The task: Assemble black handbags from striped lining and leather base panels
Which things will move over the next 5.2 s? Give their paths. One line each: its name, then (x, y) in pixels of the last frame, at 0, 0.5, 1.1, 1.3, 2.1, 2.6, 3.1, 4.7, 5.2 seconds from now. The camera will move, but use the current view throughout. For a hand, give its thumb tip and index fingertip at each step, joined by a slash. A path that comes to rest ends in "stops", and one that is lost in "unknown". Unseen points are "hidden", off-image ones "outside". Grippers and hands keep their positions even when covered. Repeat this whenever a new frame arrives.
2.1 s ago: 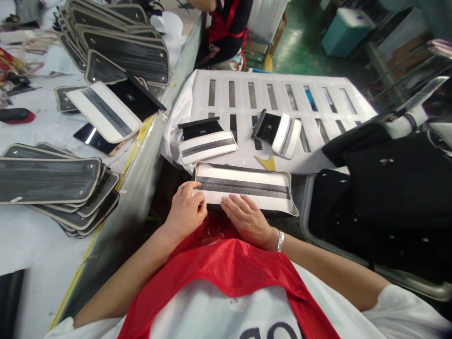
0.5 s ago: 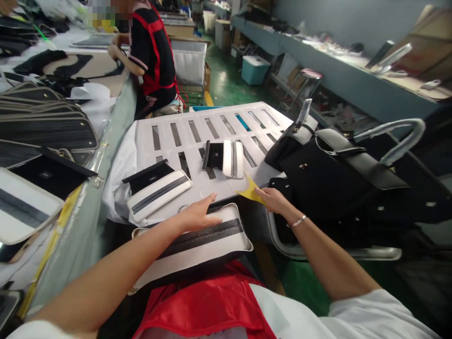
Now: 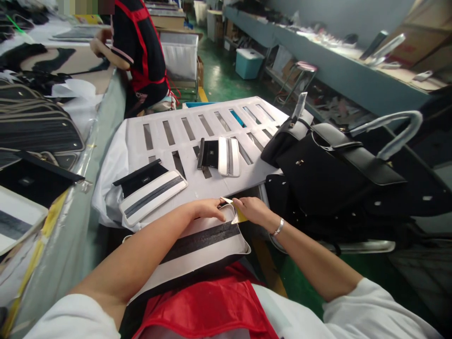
black handbag with white striped base: (194, 247) (192, 248) (195, 247) (196, 250) (196, 246) (192, 247) (195, 248) (184, 254) (185, 250)
yellow forked plastic tool: (240, 213) (239, 210) (239, 215) (237, 217) (245, 225) (245, 222) (248, 230) hidden hidden
left hand: (225, 221)/(230, 207) (221, 213)/(223, 193) (220, 214)/(225, 208) (222, 217)/(223, 206) (227, 202)/(224, 215) (220, 210)/(223, 211) (223, 226)/(227, 213) (247, 269)/(247, 241) (239, 259)/(246, 241)
right hand: (235, 200)/(240, 209) (229, 196)/(237, 204) (225, 203)/(234, 208) (225, 206)/(234, 211) (235, 211)/(244, 220) (236, 208)/(240, 212) (246, 216)/(250, 225) unknown

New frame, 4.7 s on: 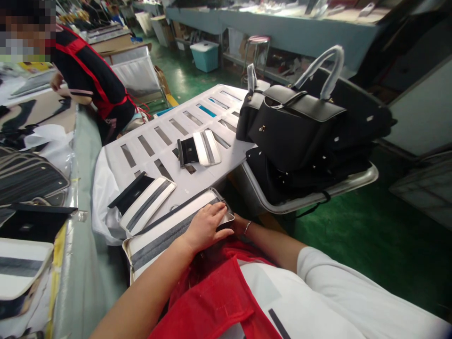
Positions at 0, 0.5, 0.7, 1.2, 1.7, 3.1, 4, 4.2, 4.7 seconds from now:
black handbag with white striped base: (175, 235) (177, 233) (175, 235) (174, 238) (172, 238) (171, 238) (172, 236) (166, 237) (176, 232)
yellow forked plastic tool: hidden hidden hidden (251, 217) (240, 222) (234, 220) (232, 219) (224, 213) (227, 211)
left hand: (233, 231)/(230, 209) (228, 227)/(230, 210) (226, 227)/(229, 209) (224, 230)/(227, 219) (223, 230)/(224, 222) (222, 225)/(223, 224) (218, 222)/(218, 216) (210, 225)/(215, 215) (232, 220)/(225, 196)

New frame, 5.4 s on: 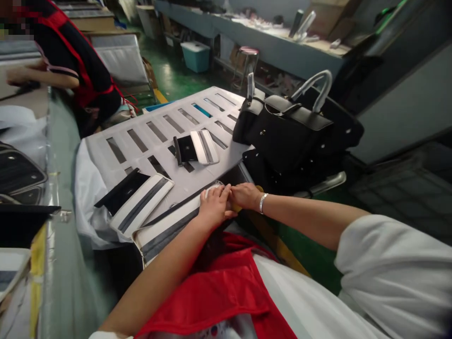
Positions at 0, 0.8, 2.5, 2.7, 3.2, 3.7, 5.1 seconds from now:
black handbag with white striped base: (177, 224) (184, 236) (184, 233) (184, 237) (181, 236) (177, 231) (185, 240)
yellow forked plastic tool: (237, 205) (258, 199) (248, 192) (269, 195) (256, 196) (251, 191) (241, 174)
left hand: (234, 212)/(229, 186) (232, 233)/(235, 219) (236, 231)/(234, 217) (232, 225)/(231, 213) (234, 214)/(229, 210) (234, 211)/(228, 207) (218, 223)/(218, 216)
right hand: (227, 194)/(230, 194) (255, 176)/(245, 196) (249, 176)/(242, 191) (272, 180)/(262, 191) (261, 180)/(252, 192) (259, 178)/(250, 190) (246, 156)/(234, 172)

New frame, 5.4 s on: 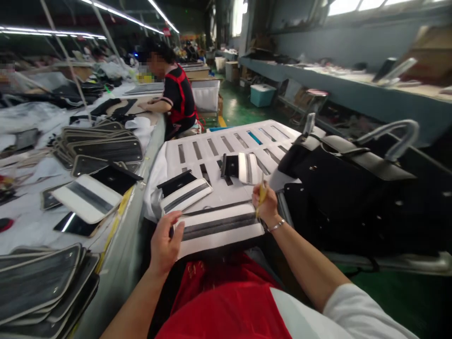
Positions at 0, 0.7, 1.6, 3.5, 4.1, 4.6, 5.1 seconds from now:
black handbag with white striped base: (218, 228) (213, 232) (212, 228) (188, 220) (211, 232) (207, 229) (207, 233)
yellow forked plastic tool: (255, 200) (211, 204) (172, 206) (201, 204) (215, 210) (205, 263) (198, 252)
left hand: (181, 227)/(180, 219) (165, 226)/(174, 221) (156, 225)/(172, 221) (182, 215)/(186, 214) (167, 225)/(176, 219) (158, 238)/(167, 230) (167, 252)/(162, 267)

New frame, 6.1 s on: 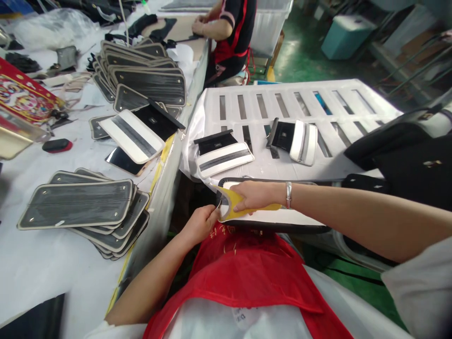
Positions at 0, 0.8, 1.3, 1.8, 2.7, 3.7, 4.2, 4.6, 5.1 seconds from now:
yellow forked plastic tool: (244, 204) (254, 208) (254, 204) (250, 204) (252, 206) (269, 190) (248, 254) (209, 250) (209, 247)
left hand: (220, 209)/(213, 221) (221, 213)/(215, 228) (221, 212)/(216, 228) (220, 213)/(216, 228) (220, 202)/(215, 217) (224, 192)/(221, 208) (216, 193)/(216, 211) (203, 197)/(216, 201) (212, 195)/(221, 192)
right hand: (235, 210)/(234, 203) (236, 213)/(233, 211) (236, 212)/(233, 207) (235, 212)/(234, 205) (238, 212)/(235, 206) (250, 197)/(251, 190) (241, 242)/(245, 257) (213, 237)/(210, 241) (216, 229)/(211, 234)

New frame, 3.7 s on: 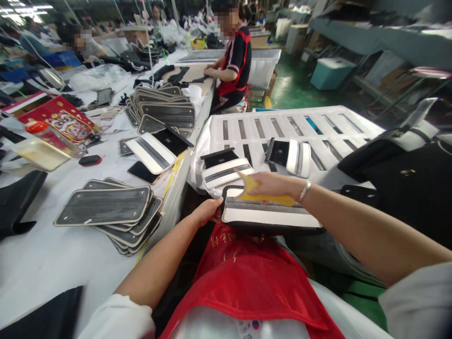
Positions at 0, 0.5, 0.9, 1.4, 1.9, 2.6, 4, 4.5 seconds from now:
black handbag with white striped base: (270, 209) (269, 211) (268, 210) (268, 208) (269, 206) (270, 205) (266, 208) (262, 201)
yellow forked plastic tool: (261, 193) (246, 246) (213, 247) (212, 244) (219, 241) (232, 229) (229, 182) hidden
left hand: (226, 197)/(224, 211) (219, 197)/(219, 213) (209, 201)/(219, 205) (216, 199)/(224, 199) (219, 199)/(225, 197) (235, 200)/(230, 187) (225, 211)/(222, 195) (224, 203)/(222, 194)
right hand: (247, 198)/(248, 194) (240, 235)/(243, 250) (216, 235)/(214, 239) (219, 229)/(214, 233) (221, 226)/(217, 235) (225, 229)/(224, 227) (219, 183)/(221, 180) unknown

